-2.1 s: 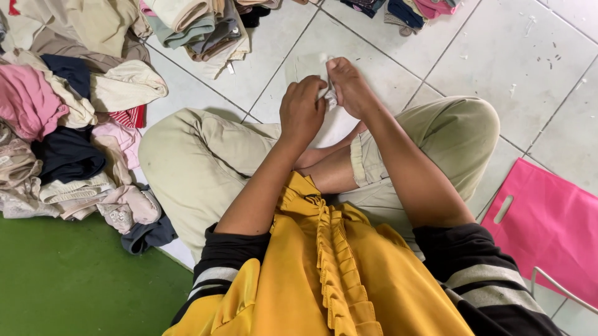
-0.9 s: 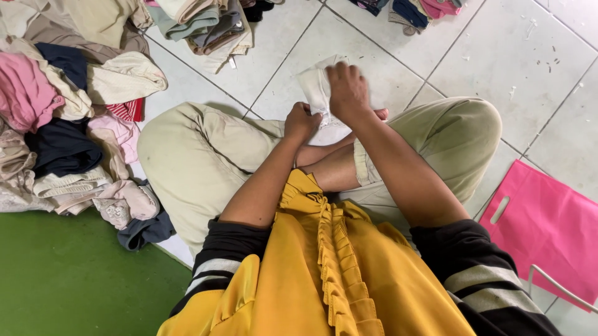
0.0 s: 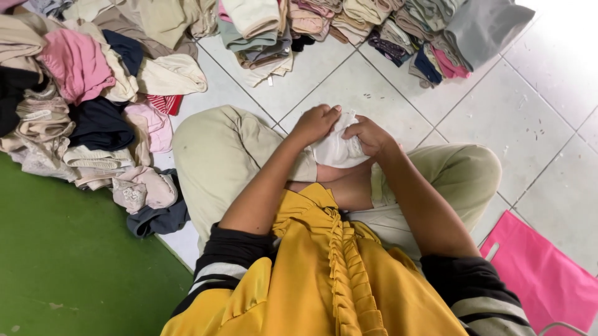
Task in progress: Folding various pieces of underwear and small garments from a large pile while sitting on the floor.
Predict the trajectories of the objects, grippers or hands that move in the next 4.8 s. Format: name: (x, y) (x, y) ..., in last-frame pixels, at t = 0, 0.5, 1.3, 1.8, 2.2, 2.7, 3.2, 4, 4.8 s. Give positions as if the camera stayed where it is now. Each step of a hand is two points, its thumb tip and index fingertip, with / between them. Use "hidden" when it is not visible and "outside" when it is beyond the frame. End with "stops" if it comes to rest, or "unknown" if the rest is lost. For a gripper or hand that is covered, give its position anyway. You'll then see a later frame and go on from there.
white lace-trimmed underwear: (338, 145) outside (252, 15) stops
cream underwear: (171, 76) (171, 76) (171, 76) (167, 71) (212, 73) (292, 94) (336, 120) (349, 107) (343, 109)
left hand: (338, 106)/(334, 124) (207, 60)/(210, 52) (161, 76)/(163, 81) (173, 84)/(178, 89) (177, 69)/(182, 72) (321, 115)/(321, 96) (308, 87)/(300, 83) (298, 132)/(306, 132) (292, 118)/(298, 105)
right hand: (340, 137)/(331, 123) outside (193, 85)/(188, 78) (200, 79)/(189, 71) (263, 89)/(254, 85) (336, 123)/(339, 92) (377, 129)/(377, 119) (373, 143)/(373, 147) (375, 114)/(381, 112)

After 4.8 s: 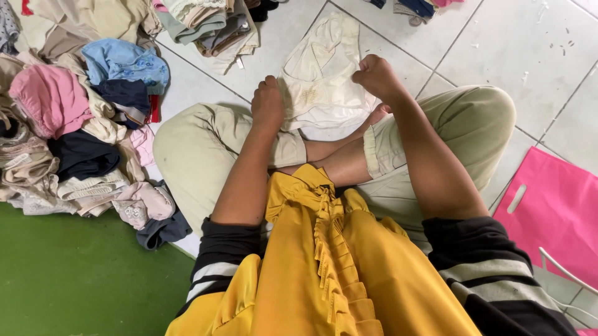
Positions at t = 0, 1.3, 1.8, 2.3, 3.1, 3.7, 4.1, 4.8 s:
cream underwear: (322, 79) (333, 91) (330, 87) (322, 88) (334, 91) (353, 21) (330, 68) (329, 86)
left hand: (270, 103)/(272, 87) (252, 103)/(259, 86) (235, 91)/(234, 83) (228, 97)/(229, 84) (210, 104)/(216, 86) (234, 49)/(269, 19) (292, 118)/(303, 115) (305, 132)/(320, 121)
right hand: (357, 79)/(363, 75) (420, 45)/(416, 30) (411, 40)/(410, 35) (407, 46)/(406, 39) (457, 55)/(443, 40) (443, 23)/(433, 9) (408, 87)/(408, 93) (392, 84)/(389, 83)

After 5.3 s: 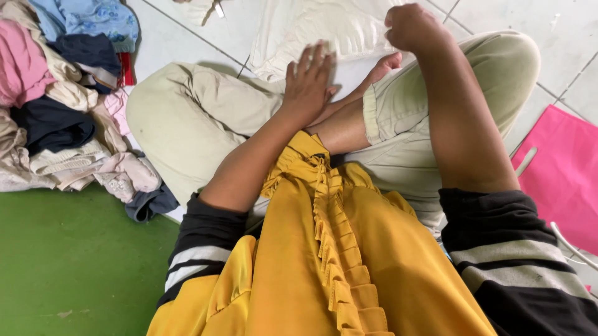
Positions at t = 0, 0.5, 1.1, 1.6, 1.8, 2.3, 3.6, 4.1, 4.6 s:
cream underwear: (322, 30) (336, 8) (316, 14) (317, 21) (334, 25) (342, 33) (351, 31) (325, 34) (322, 23)
left hand: (338, 85)/(330, 51) (274, 67)/(267, 54) (268, 56)/(241, 37) (265, 48)/(256, 48) (264, 47)/(253, 41) (265, 57)/(263, 51) (326, 59)/(299, 54) (296, 46)/(283, 44) (325, 55)/(323, 44)
right hand: (390, 35)/(389, 26) (327, 76)/(322, 57) outside outside (330, 50)/(328, 52) (314, 76)/(301, 55) (401, 21)/(410, 6) (362, 27)/(371, 11) (323, 16)/(322, 16)

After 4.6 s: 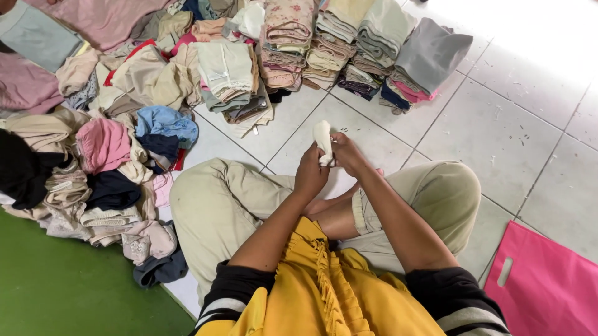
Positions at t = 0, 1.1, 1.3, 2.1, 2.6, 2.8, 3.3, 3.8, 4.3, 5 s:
cream underwear: (323, 142) (321, 136) (318, 153) (313, 152) (313, 156) (312, 154) (309, 150) (305, 147) (290, 94) (212, 63)
left hand: (324, 160)/(323, 154) (307, 142)/(313, 152) (309, 158)/(303, 162) (313, 159)/(305, 158) (310, 162)/(294, 161) (310, 160)/(294, 159) (305, 154)/(301, 159) (312, 147)/(297, 152) (294, 109)/(290, 99) (196, 111)/(196, 106)
right hand: (324, 139)/(324, 139) (330, 141)/(325, 131) (334, 151)/(335, 147) (329, 153)/(331, 149) (329, 158)/(339, 146) (328, 158)/(336, 143) (324, 169)/(316, 159) (320, 169)/(315, 156) (304, 129)/(299, 109) (226, 94)/(220, 75)

